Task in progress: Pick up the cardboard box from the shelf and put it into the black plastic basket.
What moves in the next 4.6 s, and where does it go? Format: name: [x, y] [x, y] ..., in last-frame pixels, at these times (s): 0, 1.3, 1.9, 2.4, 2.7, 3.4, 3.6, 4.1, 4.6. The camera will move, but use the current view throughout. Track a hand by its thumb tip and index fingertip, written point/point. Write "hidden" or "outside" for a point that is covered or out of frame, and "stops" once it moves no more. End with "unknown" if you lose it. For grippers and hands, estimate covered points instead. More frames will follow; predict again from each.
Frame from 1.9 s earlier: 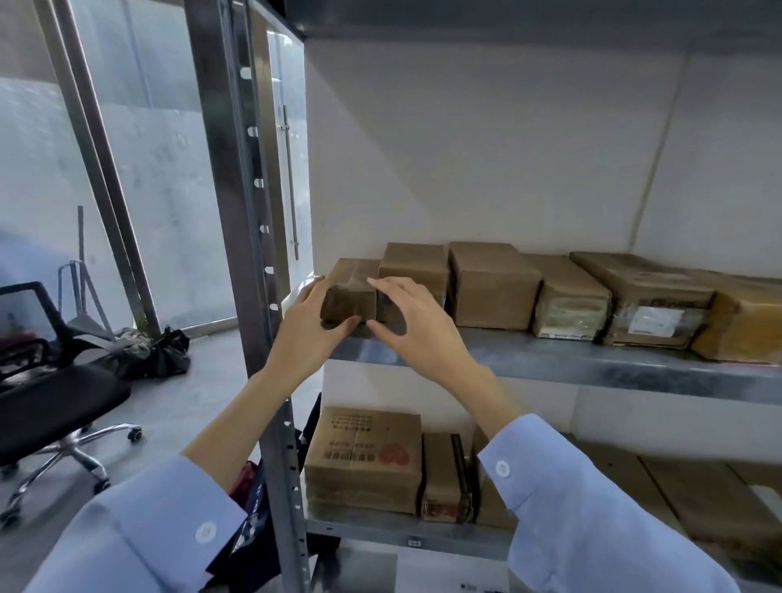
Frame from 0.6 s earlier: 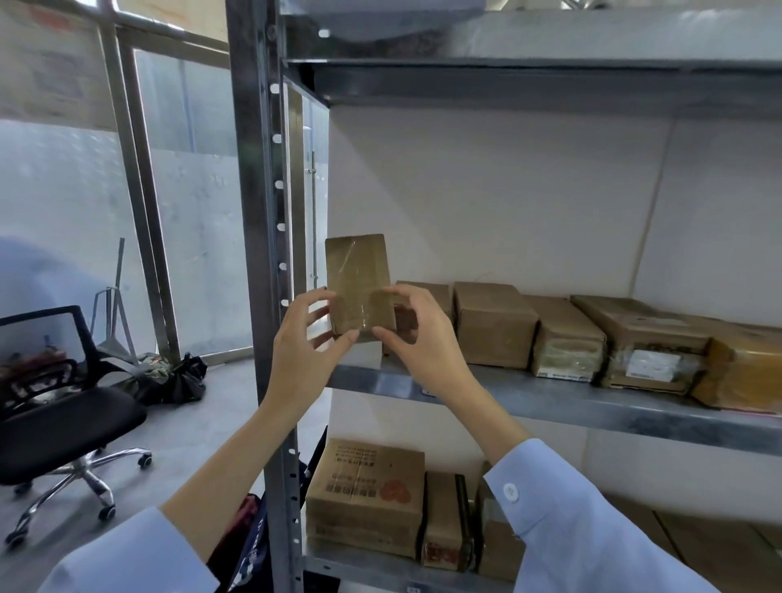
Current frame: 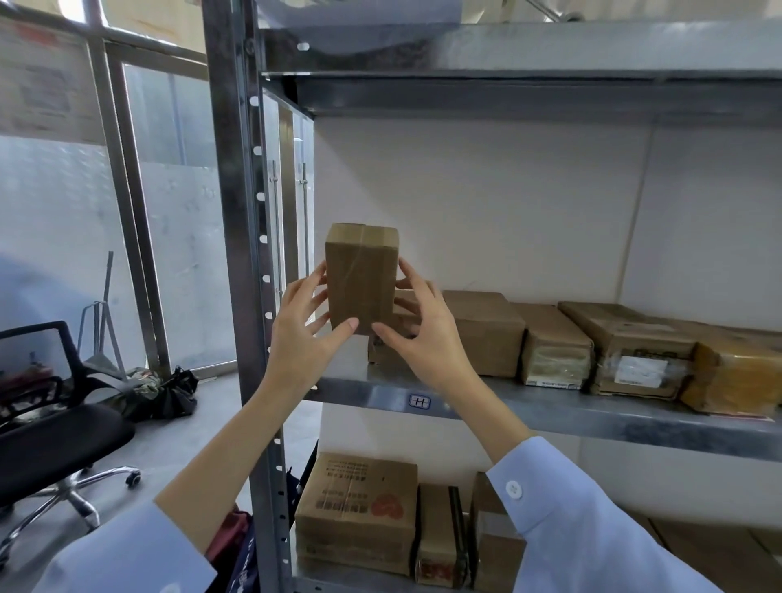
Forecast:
small flat cardboard box with white label: [362, 278] [373, 240] [336, 292] [332, 346] [333, 350] [322, 342] [323, 342] [348, 346] [348, 346]
left hand: [359, 314]/[326, 263] [374, 301]/[341, 247] [334, 336]/[310, 292] [332, 377]/[313, 339] [329, 369]/[314, 329] [319, 378]/[314, 340] [324, 375]/[316, 334] [351, 341]/[342, 304] [392, 325]/[376, 284]
right hand: [370, 324]/[398, 257] [385, 298]/[409, 250] [356, 322]/[371, 291] [356, 354]/[363, 336] [353, 369]/[358, 340] [339, 355]/[346, 332] [340, 358]/[347, 329] [405, 328]/[413, 299] [426, 330]/[446, 298]

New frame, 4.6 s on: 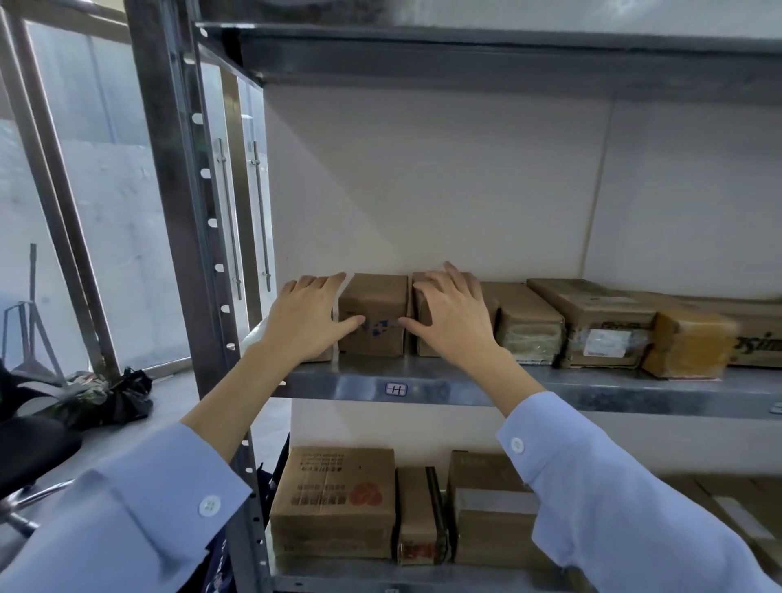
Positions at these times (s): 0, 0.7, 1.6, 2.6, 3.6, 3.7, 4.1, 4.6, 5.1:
cardboard box with blue note and blue print: [373, 314] [374, 292] [392, 230] [401, 213] [415, 224] [421, 231] [415, 255] [390, 253] [389, 238]
left hand: [363, 312]/[344, 268] [366, 306]/[341, 269] [371, 283]/[338, 225] [376, 257]/[346, 214] [381, 283]/[352, 227] [379, 288]/[358, 231] [359, 288]/[332, 221] [348, 288]/[321, 228] [350, 281]/[313, 217]
right hand: [399, 315]/[418, 280] [391, 304]/[407, 273] [397, 286]/[425, 219] [378, 274]/[429, 203] [394, 287]/[431, 216] [401, 287]/[435, 218] [411, 305]/[433, 235] [424, 290]/[443, 241] [429, 293]/[441, 227]

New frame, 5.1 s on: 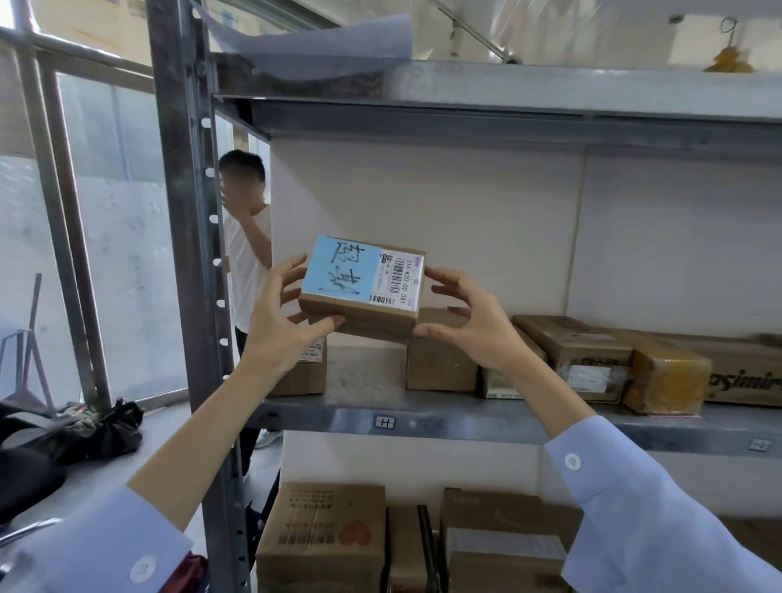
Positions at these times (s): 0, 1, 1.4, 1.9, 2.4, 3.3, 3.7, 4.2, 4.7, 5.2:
cardboard box with blue note and blue print: [363, 287] [417, 280] [430, 269] [510, 284] [729, 359] hidden hidden hidden hidden hidden
left hand: [341, 317]/[309, 258] [389, 327]/[366, 277] [418, 328]/[391, 262] [493, 346]/[465, 275] [709, 425]/[669, 337] unknown
right hand: [414, 329]/[427, 268] [447, 307]/[477, 261] [461, 323]/[478, 270] [512, 354]/[554, 281] [720, 436]/outside unknown

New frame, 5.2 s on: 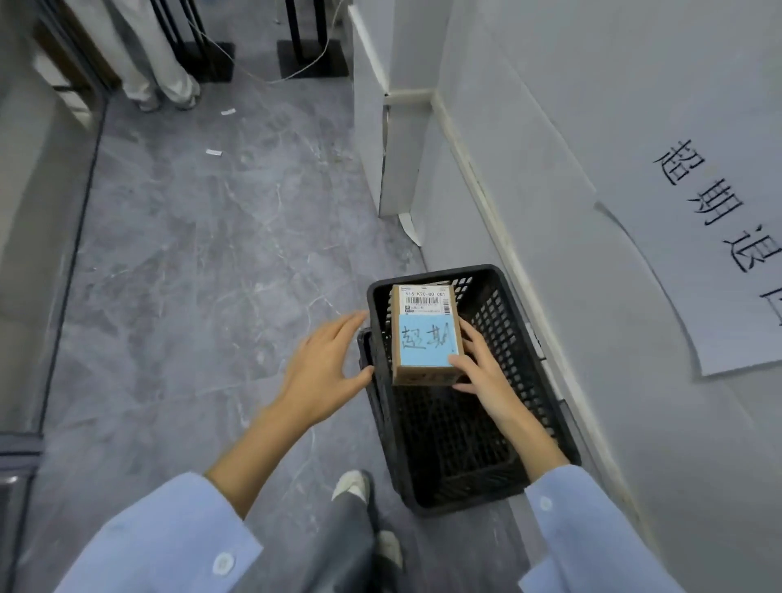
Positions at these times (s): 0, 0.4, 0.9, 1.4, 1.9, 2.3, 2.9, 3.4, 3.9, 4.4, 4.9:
cardboard box with blue note and blue print: [425, 333] [413, 334] [396, 339] [395, 340] [391, 344] hidden hidden hidden hidden hidden hidden
left hand: [375, 361]/[365, 306] [372, 332]/[359, 300] [365, 337]/[354, 309] [365, 341]/[351, 317] [317, 318]/[290, 283] outside unknown
right hand: [443, 351]/[454, 318] [429, 347]/[436, 324] [406, 351]/[410, 333] [408, 352]/[415, 342] [372, 321]/[386, 284] [65, 312]/[44, 220] unknown

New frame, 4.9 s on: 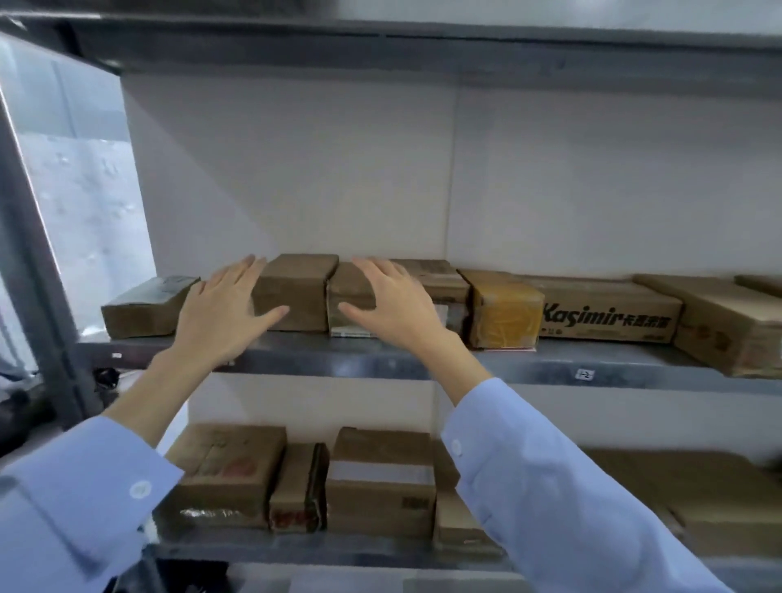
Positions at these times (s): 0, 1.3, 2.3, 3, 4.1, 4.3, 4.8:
cardboard box marked 3644: [296, 291] [279, 271] [255, 229] [246, 226] [235, 215] [233, 213] [227, 224]
left hand: [288, 305]/[264, 255] [275, 292]/[260, 249] [259, 283]/[228, 222] [247, 267]/[217, 214] [239, 270]/[219, 229] [242, 269]/[213, 224] [234, 269]/[210, 222]
right hand: [342, 299]/[354, 254] [300, 287]/[314, 249] [292, 275]/[303, 218] [266, 267]/[305, 211] [267, 267]/[305, 223] [274, 265]/[305, 223] [261, 264]/[299, 215]

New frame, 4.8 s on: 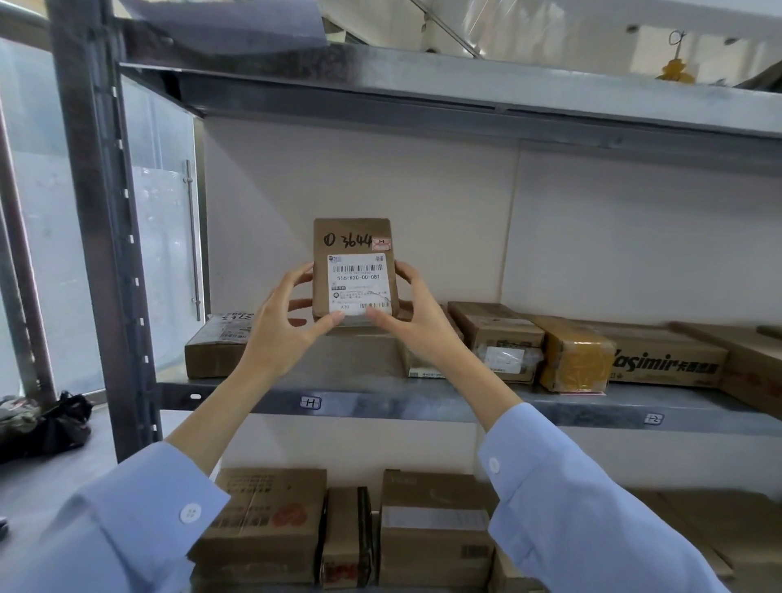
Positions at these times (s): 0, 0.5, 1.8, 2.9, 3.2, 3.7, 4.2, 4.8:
cardboard box marked 3644: [354, 271] [338, 328] stops
narrow taped cardboard box with blue note: [420, 359] [420, 359] [420, 359] [448, 324] [463, 286] [466, 279] [463, 277] [470, 266]
left hand: [343, 313]/[317, 266] [328, 325]/[318, 308] [437, 340]/[415, 298] [427, 339]/[410, 306] [436, 312]/[414, 271] [428, 295]/[414, 268] [430, 306]/[398, 251] [438, 299]/[417, 257]
right hand: [365, 309]/[394, 261] [353, 320]/[366, 309] [447, 344]/[452, 302] [442, 338]/[446, 307] [449, 310]/[456, 274] [454, 299]/[461, 269] [451, 311]/[474, 251] [445, 307]/[467, 263]

